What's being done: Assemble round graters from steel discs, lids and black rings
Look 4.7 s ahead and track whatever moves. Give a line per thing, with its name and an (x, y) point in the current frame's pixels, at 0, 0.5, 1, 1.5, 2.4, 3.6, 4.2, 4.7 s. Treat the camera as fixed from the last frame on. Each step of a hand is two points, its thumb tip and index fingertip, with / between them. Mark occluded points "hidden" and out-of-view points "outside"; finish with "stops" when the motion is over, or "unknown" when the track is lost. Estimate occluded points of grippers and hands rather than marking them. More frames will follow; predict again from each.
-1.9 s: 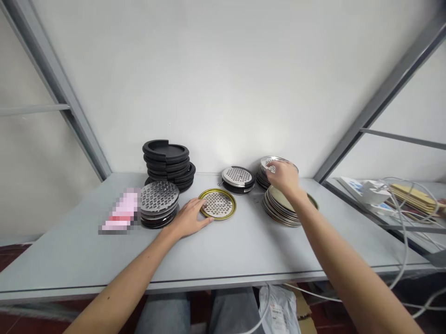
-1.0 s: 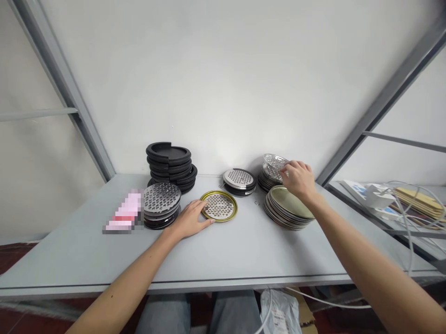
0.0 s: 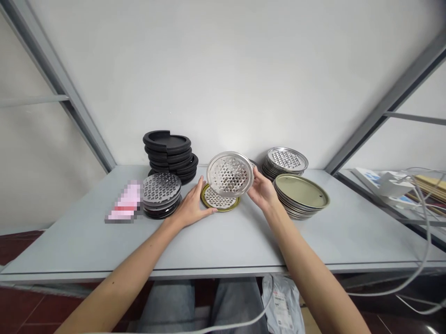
rimmed perforated steel cover: (230, 174) (225, 189) (220, 191) (220, 194) (219, 196) (219, 196) (222, 186) (219, 186)
gold lid with red and green underside: (220, 199) (218, 203) (220, 203) (220, 206) hidden hidden (221, 190) (219, 190)
left hand: (215, 210)/(203, 175) (212, 204)/(208, 178) (216, 209)/(208, 182) (214, 213)/(212, 190) (212, 217)/(208, 188) (213, 214)/(207, 188) (207, 194)/(209, 188) (205, 193)/(209, 183)
right hand: (253, 166)/(246, 171) (242, 175)/(238, 173) (229, 188)/(231, 179) (229, 189)/(230, 181) (225, 196)/(228, 185) (226, 194)/(228, 187) (231, 190)/(230, 178) (228, 192)/(230, 184)

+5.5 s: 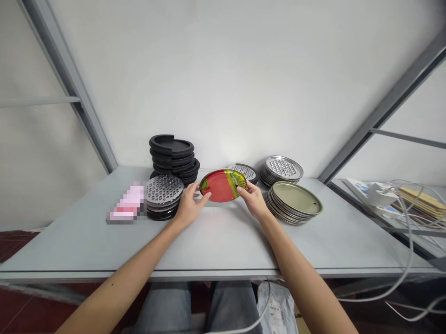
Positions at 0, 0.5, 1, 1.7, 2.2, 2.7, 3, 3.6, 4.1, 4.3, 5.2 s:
rimmed perforated steel cover: hidden hidden hidden (218, 193) (219, 193) (218, 194) (218, 194) (218, 195) (228, 199) (230, 203) (238, 204)
gold lid with red and green underside: (223, 186) (221, 190) (224, 190) (218, 199) hidden hidden hidden hidden hidden hidden hidden
left hand: (209, 194)/(206, 184) (208, 192)/(209, 190) (214, 196)/(215, 197) (208, 201)/(216, 193) (214, 205)/(213, 189) (214, 207)/(208, 191) (213, 208)/(208, 192) (213, 208)/(210, 194) (217, 211)/(217, 197) (219, 216)/(221, 201) (169, 153)/(172, 135)
right hand: (237, 187)/(233, 179) (238, 187)/(233, 182) (241, 185)/(236, 180) (222, 206)/(222, 192) (221, 207)/(219, 198) (224, 209)/(218, 203) (221, 213)/(218, 201) (221, 212)/(221, 194) (236, 211)/(230, 198) (241, 224)/(234, 206) (247, 206)/(246, 209)

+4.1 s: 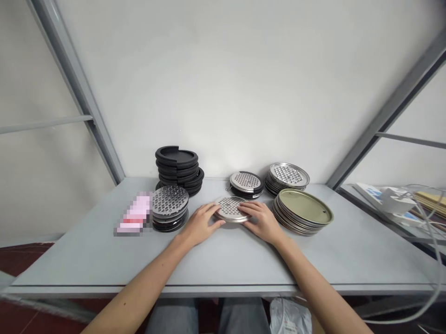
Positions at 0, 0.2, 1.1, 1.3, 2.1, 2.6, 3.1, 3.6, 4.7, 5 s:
rimmed perforated steel cover: (233, 208) (235, 212) (244, 213) (244, 213) (245, 213) (247, 203) (246, 206) (238, 210) (228, 214) (228, 212)
black plastic ring holder: (176, 155) (176, 155) (177, 155) (177, 155) (150, 143) (201, 194) (221, 213) (223, 212) stops
left hand: (223, 221)/(222, 206) (225, 226)/(226, 210) (174, 164)/(177, 147) (166, 164)/(169, 156) (144, 160)/(148, 154) (185, 214)/(200, 207) (212, 229)/(222, 222) (222, 224)/(227, 211) (223, 234)/(221, 205) (222, 235)/(216, 199)
right hand: (241, 221)/(236, 207) (247, 235)/(240, 216) (253, 215)/(252, 219) (254, 216)/(252, 219) (242, 235)/(241, 215) (257, 216)/(252, 204) (254, 218)/(247, 207) (241, 232)/(232, 222) (236, 213)/(233, 200) (239, 210)/(237, 198)

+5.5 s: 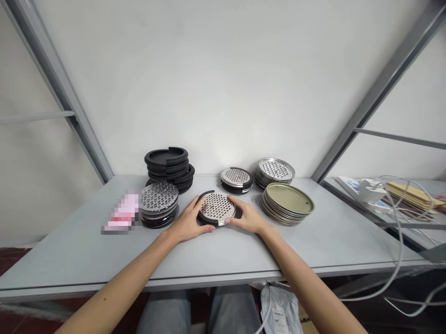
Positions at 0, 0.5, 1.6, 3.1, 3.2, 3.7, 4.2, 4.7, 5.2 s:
rimmed perforated steel cover: (217, 207) (219, 208) (218, 200) (240, 159) (239, 162) (239, 170) stops
black plastic ring holder: (216, 210) (218, 211) (217, 205) (240, 162) (238, 165) (238, 172) stops
left hand: (213, 228)/(206, 196) (211, 232)/(209, 200) (209, 215)/(208, 202) (210, 222)/(211, 207) (210, 223)/(211, 209) (210, 222)/(212, 210) (210, 222)/(212, 214) (209, 220)/(213, 217) (208, 188)/(212, 185)
right hand: (227, 222)/(227, 195) (228, 220)/(228, 195) (232, 209)/(229, 196) (247, 167)/(242, 161) (244, 169)/(236, 166) (241, 180)/(236, 173) (235, 185)/(233, 178) (232, 201)/(226, 192) (225, 207)/(221, 207)

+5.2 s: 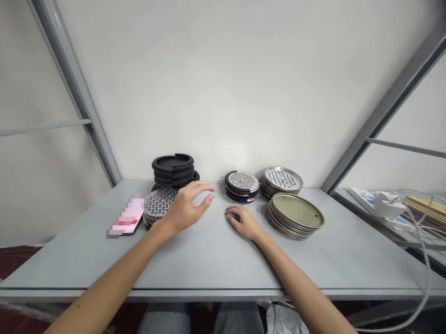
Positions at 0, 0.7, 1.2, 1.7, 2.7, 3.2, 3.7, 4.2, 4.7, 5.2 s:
olive gold metal lid: (298, 211) (298, 211) (295, 208) (294, 198) (214, 220) (222, 221) stops
flat perforated steel disc: (160, 202) (160, 202) (160, 202) (160, 202) (160, 202) (166, 201) (166, 197) (217, 212) (230, 199) (236, 198)
left hand: (213, 197)/(217, 194) (222, 229)/(223, 218) (222, 228)/(224, 222) (222, 225)/(223, 221) (214, 220)/(219, 216) (187, 198)/(179, 183) (183, 203)/(168, 180) (225, 234)/(226, 199) (219, 235)/(211, 194) (215, 237)/(213, 201)
right hand: (230, 216)/(225, 215) (264, 204)/(259, 199) (285, 201)/(287, 202) (287, 195)/(288, 202) (231, 215)/(227, 213) (234, 217)/(230, 217) (234, 216)/(230, 217) (234, 214)/(229, 210) (245, 202)/(243, 199) (251, 199)/(249, 196)

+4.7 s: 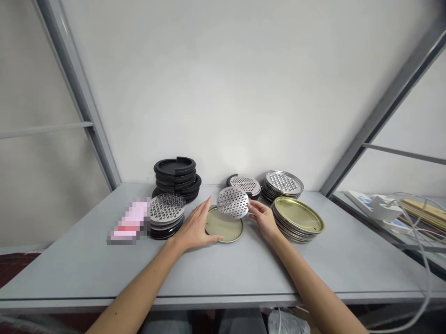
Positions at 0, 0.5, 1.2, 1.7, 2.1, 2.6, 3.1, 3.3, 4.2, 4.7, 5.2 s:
olive gold metal lid: (224, 225) (224, 225) (224, 225) (224, 225) (224, 225) (222, 224) (224, 227) (226, 229) (228, 232) stops
flat perforated steel disc: (233, 202) (238, 202) (227, 213) (225, 217) (225, 218) (222, 222) (223, 224) (225, 225) (226, 229) stops
left hand: (222, 239)/(214, 197) (218, 242)/(215, 205) (218, 236)/(214, 205) (218, 239)/(211, 204) (219, 240)/(215, 211) (219, 240)/(213, 218) (221, 243)/(213, 227) (221, 237)/(217, 216) (223, 254)/(224, 216) stops
right hand: (247, 206)/(245, 202) (253, 203)/(251, 199) (241, 212)/(238, 209) (240, 216)/(237, 210) (239, 216)/(236, 211) (234, 219)/(232, 215) (235, 219)/(232, 215) (235, 219)/(233, 215) (234, 219)/(231, 215) (232, 223)/(231, 216) (231, 222)/(230, 218)

